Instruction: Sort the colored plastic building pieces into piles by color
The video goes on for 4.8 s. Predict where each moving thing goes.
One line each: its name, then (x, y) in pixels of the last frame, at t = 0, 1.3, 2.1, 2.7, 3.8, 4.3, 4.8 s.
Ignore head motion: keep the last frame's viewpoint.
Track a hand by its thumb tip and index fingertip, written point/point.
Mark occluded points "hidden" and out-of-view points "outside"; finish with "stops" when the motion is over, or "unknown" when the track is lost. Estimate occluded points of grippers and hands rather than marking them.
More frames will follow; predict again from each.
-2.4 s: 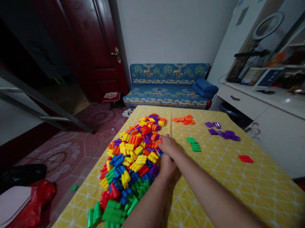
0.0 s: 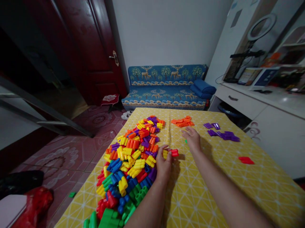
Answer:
yellow building piece: (165, 154) (171, 153) (178, 152) (191, 152) (255, 183) (245, 159) (245, 159)
red building piece: (174, 153) (244, 159) (254, 162) stops
left hand: (172, 151)/(169, 146) (175, 158)/(169, 145) (182, 155)/(175, 143) (185, 157)/(183, 151) (184, 156)/(183, 155) stops
right hand: (182, 131)/(183, 128) (237, 156)/(242, 150) (196, 153)/(194, 146) (193, 151)/(193, 149) (248, 180)/(247, 175) (233, 160)/(230, 155) (233, 179)/(243, 167)

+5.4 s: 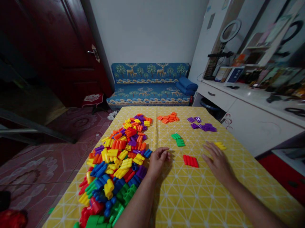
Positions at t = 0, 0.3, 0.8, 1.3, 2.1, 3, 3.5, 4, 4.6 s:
yellow building piece: (220, 146) (220, 146) (220, 146) (220, 146) (211, 140) stops
red building piece: (188, 160) (186, 163) (239, 171) (233, 165) (231, 158) (221, 152) (224, 153) stops
left hand: (169, 150)/(169, 149) (169, 151)/(168, 149) (169, 151)/(169, 149) (169, 151)/(169, 150) (169, 150)/(169, 149) (169, 150)/(169, 149) (164, 153)/(168, 151) (154, 150)/(156, 144) (162, 152)/(166, 149)
right hand: (203, 155)/(202, 145) (189, 168)/(181, 158) (236, 172)/(235, 164) (228, 168)/(231, 161) (203, 149)/(210, 140) (220, 152)/(221, 148) unknown

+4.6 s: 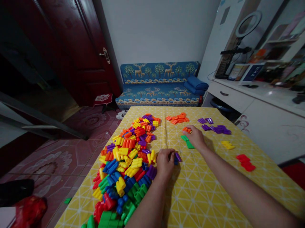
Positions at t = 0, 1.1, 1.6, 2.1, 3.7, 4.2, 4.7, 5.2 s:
yellow building piece: (228, 145) (228, 145) (228, 145) (228, 145) hidden hidden (229, 146) (221, 141)
orange building piece: (187, 130) (188, 123) stops
red building piece: hidden (144, 152) (181, 145) hidden hidden hidden (257, 170) (257, 170)
bunch of purple building pieces: (214, 127) (214, 127) (214, 127) (214, 127) (212, 125) (206, 120) (208, 122) (208, 122)
right hand: (184, 132)/(185, 129) (147, 154)/(144, 146) (182, 148)/(182, 142) unknown

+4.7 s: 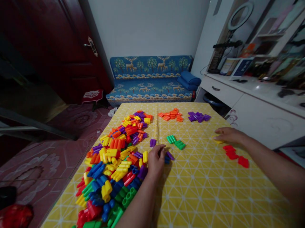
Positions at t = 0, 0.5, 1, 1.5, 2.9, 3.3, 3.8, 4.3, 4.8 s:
yellow building piece: (219, 141) (212, 138) stops
purple building piece: (171, 156) (171, 156) hidden hidden (166, 150) (170, 153) (181, 145) (214, 124) (208, 125)
purple building piece: (153, 143) (153, 143) (153, 143) hidden (158, 146) (168, 149) (179, 141) (216, 123) (214, 120)
left hand: (163, 149)/(166, 146) (163, 149)/(166, 146) (161, 149)/(165, 145) (152, 147)/(156, 143) (159, 146)/(156, 140) (167, 150)/(167, 139) (165, 148)/(167, 140) stops
right hand: (214, 136)/(215, 132) (182, 143)/(179, 133) (168, 146)/(165, 139) (164, 166)/(159, 163) (170, 146)/(166, 146) (164, 151)/(165, 144) (181, 138)/(180, 135) (222, 114)/(215, 116) (210, 137)/(207, 133)

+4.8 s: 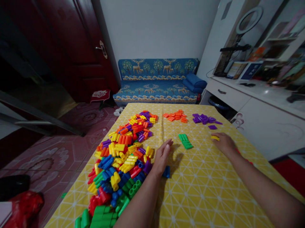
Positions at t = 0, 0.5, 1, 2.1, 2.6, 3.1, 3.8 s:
blue building piece: (167, 172) (167, 173) (196, 136) hidden hidden hidden (162, 150)
left hand: (168, 145)/(172, 140) (164, 143)/(170, 139) (169, 144)/(173, 142) (166, 146)/(171, 154) (192, 165)/(189, 169) (187, 143)/(189, 142) unknown
right hand: (214, 139)/(211, 136) (167, 180)/(164, 169) (197, 134)/(197, 134) (167, 147)/(164, 144) unknown

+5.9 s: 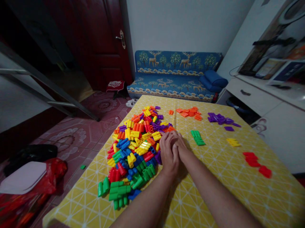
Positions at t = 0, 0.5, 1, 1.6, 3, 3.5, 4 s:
purple building piece: hidden hidden (191, 146) (194, 143) (223, 129) hidden hidden
purple building piece: hidden hidden (178, 144) (185, 142) (219, 125) (221, 125) hidden
left hand: (175, 145)/(174, 136) (174, 144)/(172, 135) (174, 149)/(176, 136) (179, 145)/(177, 137) (182, 150)/(184, 143) (181, 150)/(185, 143) (180, 151)/(186, 148)
right hand: (168, 143)/(162, 138) (170, 136)/(167, 136) (191, 138)/(190, 136) (200, 144)/(190, 143) (221, 124)/(220, 129) unknown

